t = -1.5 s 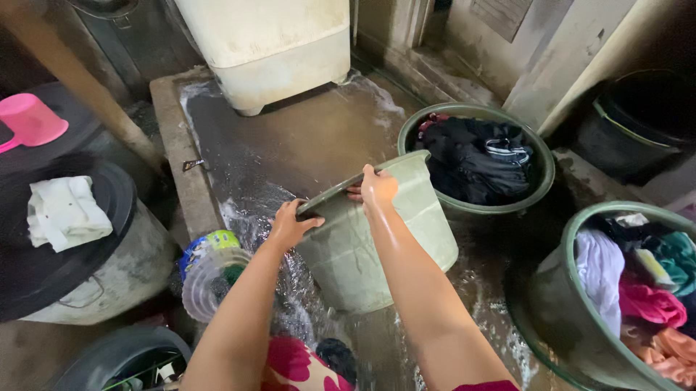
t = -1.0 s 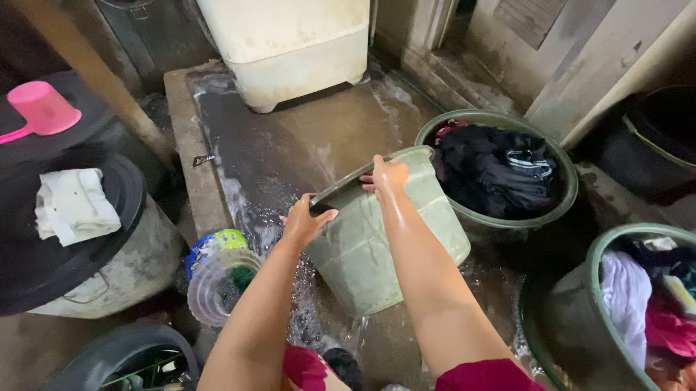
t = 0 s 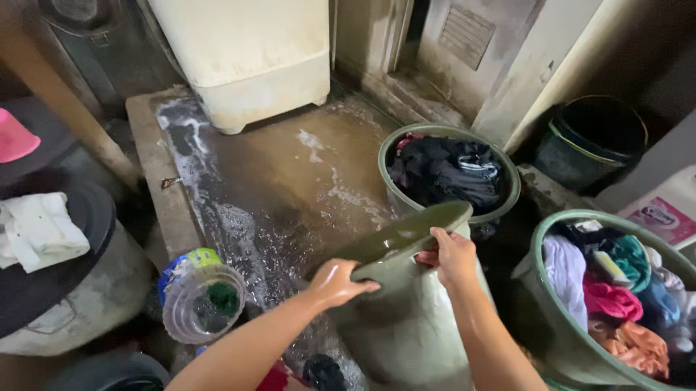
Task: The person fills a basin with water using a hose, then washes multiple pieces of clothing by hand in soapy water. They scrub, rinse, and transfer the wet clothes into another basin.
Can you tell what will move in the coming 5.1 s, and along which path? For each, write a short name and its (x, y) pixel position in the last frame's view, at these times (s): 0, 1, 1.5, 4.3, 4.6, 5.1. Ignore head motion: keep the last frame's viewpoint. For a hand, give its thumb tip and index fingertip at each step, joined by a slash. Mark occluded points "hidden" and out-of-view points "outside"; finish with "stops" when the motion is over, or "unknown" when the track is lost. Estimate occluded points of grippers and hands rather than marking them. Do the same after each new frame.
large olive-green plastic basin: (402, 299) (405, 275) (411, 278) hidden (471, 262) (372, 234)
left hand: (378, 289)/(366, 272) (351, 226)/(348, 236) (370, 252)/(358, 244) outside outside/(536, 383) (442, 332)/(437, 297)
right hand: (434, 230)/(430, 237) (388, 175)/(390, 185) (402, 183)/(404, 192) unknown

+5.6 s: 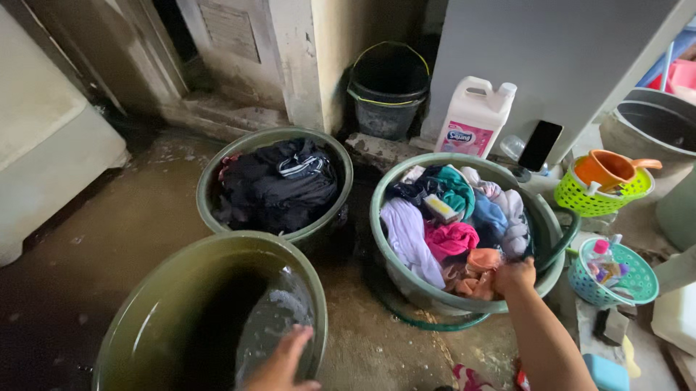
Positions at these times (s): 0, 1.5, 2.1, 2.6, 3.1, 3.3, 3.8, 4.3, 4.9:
large olive-green plastic basin: (212, 320) (156, 323) (156, 323) (156, 323) (156, 323) (158, 333) (232, 371) (280, 372) (288, 369)
green water hose: (549, 261) (461, 255) (469, 174) (408, 220) (368, 303) (358, 294) (374, 289) (362, 293) (337, 352)
left hand: (312, 382)/(305, 333) (286, 375)/(286, 351) (364, 293)/(347, 249) (317, 276)/(313, 275) (287, 355)/(258, 332) (255, 362)/(237, 345) outside outside (222, 301)/(226, 307)
right hand: (499, 273)/(503, 273) (489, 212)/(489, 217) (581, 117)/(589, 130) (502, 204)/(529, 202) (366, 384)/(363, 351) outside/(373, 356) (385, 382)/(390, 352) (379, 390)/(386, 359) outside

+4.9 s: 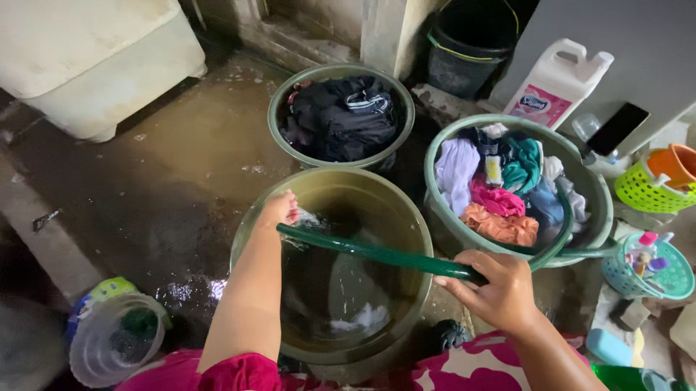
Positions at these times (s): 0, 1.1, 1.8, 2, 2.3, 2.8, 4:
green water hose: (386, 255) (355, 243) (438, 221) (457, 249) (435, 295) (361, 260) (384, 219)
left hand: (293, 191)/(295, 197) (266, 209)/(266, 205) (286, 242)/(279, 232) (328, 264)/(321, 256) (362, 282)/(356, 282) (278, 244)/(282, 239) (270, 208)/(268, 210)
right hand: (441, 279)/(458, 263) (392, 262)/(405, 247) (451, 235)/(451, 217) (469, 262)/(469, 246) (459, 302)/(448, 283) (399, 279)/(400, 260) (405, 242)/(412, 222)

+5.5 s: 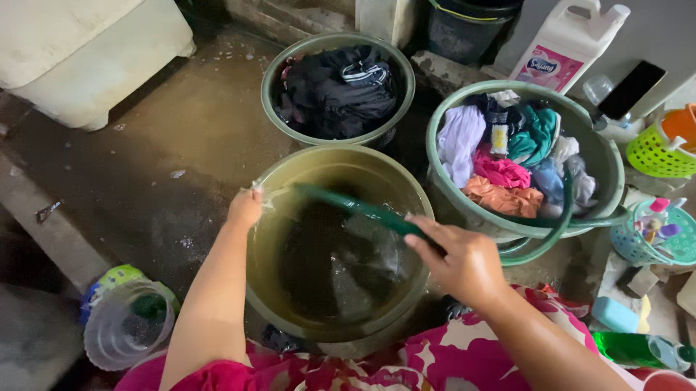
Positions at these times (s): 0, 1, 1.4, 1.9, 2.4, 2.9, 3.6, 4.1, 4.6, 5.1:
large olive-green plastic basin: (339, 245) (297, 228) (274, 234) (219, 217) (165, 175) (154, 161) (220, 202) (316, 213) (263, 214) (243, 202)
green water hose: (375, 213) (405, 220) (423, 177) (429, 179) (427, 182) (433, 185) (443, 192) (404, 211) (435, 231) (414, 246)
left hand: (261, 185)/(257, 193) (292, 294)/(295, 281) (225, 236)/(218, 225) (142, 218)/(148, 229) (109, 205)/(129, 210) (88, 194)/(109, 188) (282, 255)/(273, 245) (317, 307)/(329, 292) (206, 286)/(215, 255) (358, 275)/(361, 231)
right hand: (410, 242)/(412, 218) (436, 244)/(435, 219) (448, 206)/(454, 187) (441, 194)/(449, 180) (440, 197)/(447, 184) (441, 197)/(447, 185) (453, 207)/(459, 199) (420, 228)/(427, 214) (331, 226)/(340, 220) (436, 209)/(438, 199)

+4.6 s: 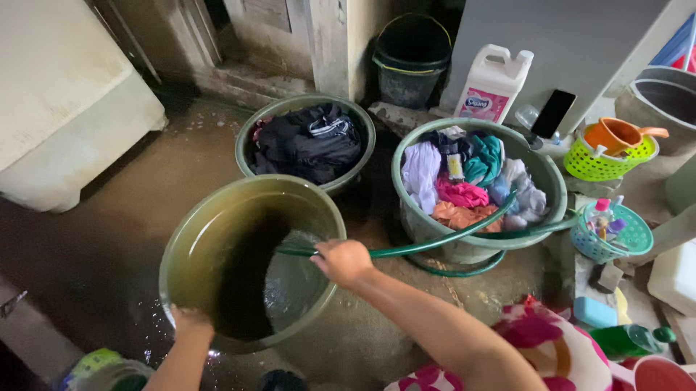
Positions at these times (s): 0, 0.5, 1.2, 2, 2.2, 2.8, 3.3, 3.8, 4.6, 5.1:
large olive-green plastic basin: (252, 263) (230, 255) stops
green water hose: (408, 250) (394, 270) (428, 236) (382, 198) (358, 158) (375, 182) (382, 182) (379, 183) (376, 195) (371, 197)
green basin of colorful clothes: (478, 187) (478, 187) (478, 187) (478, 187) (478, 187) (478, 187) (478, 187) (478, 187) (475, 178) (467, 196)
small scrub brush: (455, 167) (455, 167) (455, 167) (455, 167) (455, 167) (438, 170) (507, 183) (599, 277) (605, 277) (605, 277)
left hand: (201, 341)/(208, 308) (346, 303)/(344, 261) (354, 277)/(347, 257) (372, 254)/(367, 226) (332, 193)/(324, 191) (333, 206)/(346, 187) (348, 216)/(358, 197) (349, 215)/(359, 195) (336, 262)/(346, 227) (335, 263)/(340, 228)
right hand: (314, 259)/(323, 253) (408, 231)/(409, 222) (511, 139)/(509, 147) (408, 138)/(407, 131) (355, 179)/(360, 165) (425, 175)/(450, 164) (514, 171)/(509, 175) (618, 249)/(616, 269) (505, 217)/(516, 232) (470, 243)/(480, 252)

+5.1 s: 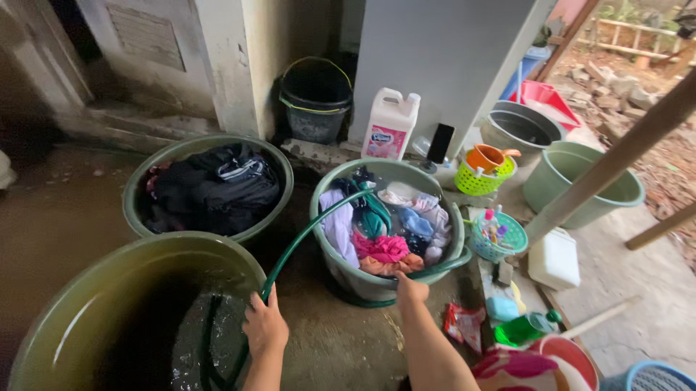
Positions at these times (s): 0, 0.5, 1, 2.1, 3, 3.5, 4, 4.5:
green water hose: (299, 239) (288, 356) (288, 356) (288, 356) (288, 356) (288, 356) (288, 356) (288, 300)
green basin of colorful clothes: (387, 225) (377, 267) (360, 317) (367, 303) (368, 315) (369, 320) stops
bright pink garment: (382, 247) (382, 247) (382, 247) (382, 247) (382, 247) (382, 247) (342, 349) (337, 341)
left hand: (269, 319)/(270, 279) (350, 325)/(356, 315) outside outside/(340, 372) outside/(346, 371) outside/(341, 376) (334, 369)/(325, 354) (328, 299)/(309, 279)
right hand: (396, 268)/(406, 275) (381, 325)/(393, 331) outside (430, 371)/(440, 364) outside outside (368, 385)/(365, 374) (368, 344)/(367, 335)

